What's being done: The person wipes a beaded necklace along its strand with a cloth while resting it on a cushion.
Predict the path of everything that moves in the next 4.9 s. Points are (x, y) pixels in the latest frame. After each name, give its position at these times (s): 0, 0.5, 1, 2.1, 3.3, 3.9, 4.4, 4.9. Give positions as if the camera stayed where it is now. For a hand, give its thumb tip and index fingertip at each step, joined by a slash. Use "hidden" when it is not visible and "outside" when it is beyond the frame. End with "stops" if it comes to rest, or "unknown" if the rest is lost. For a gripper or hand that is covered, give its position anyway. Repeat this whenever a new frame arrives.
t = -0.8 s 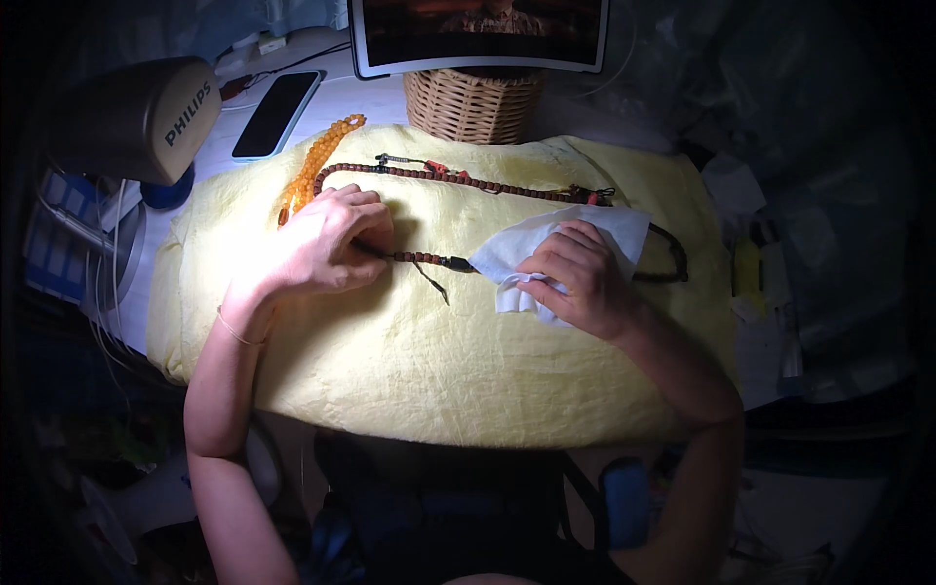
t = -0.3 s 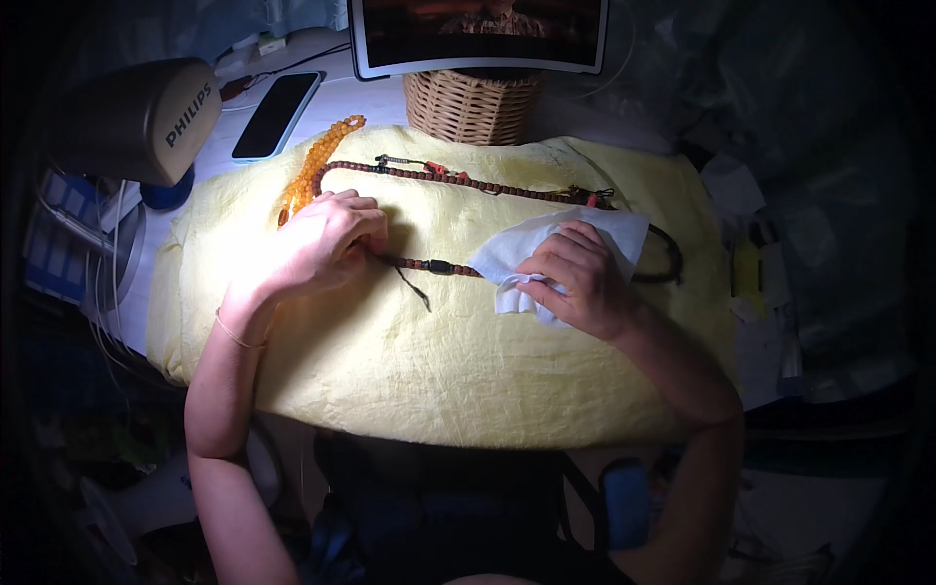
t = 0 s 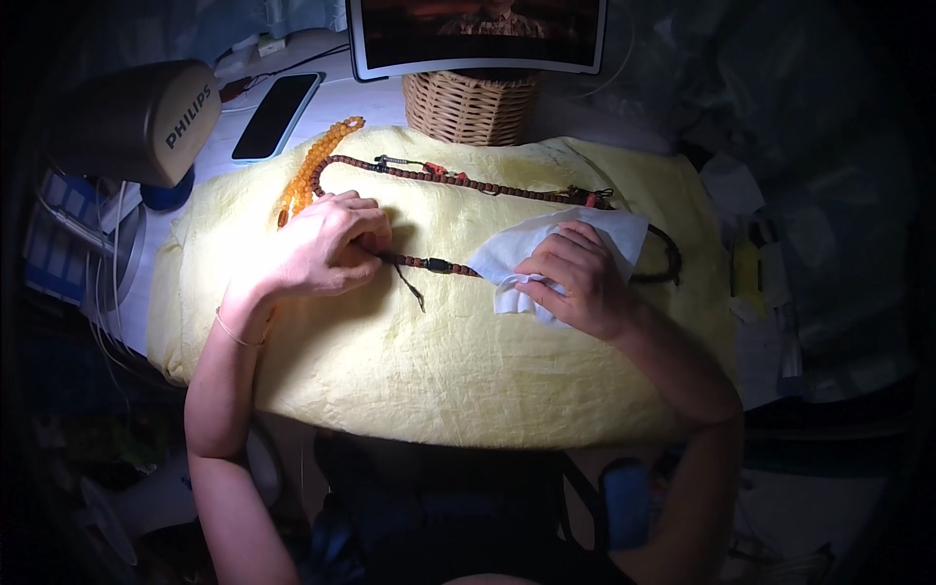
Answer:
brown beaded necklace: (439, 265) (439, 267) (438, 276) (435, 275) (435, 279) (440, 279) stops
left hand: (360, 266)/(368, 246) (378, 273)/(379, 247) (374, 276)/(383, 255) (372, 283)/(381, 259) (368, 282)/(383, 256) (394, 292)/(400, 264) (385, 297)/(398, 267) (390, 298)/(401, 270)

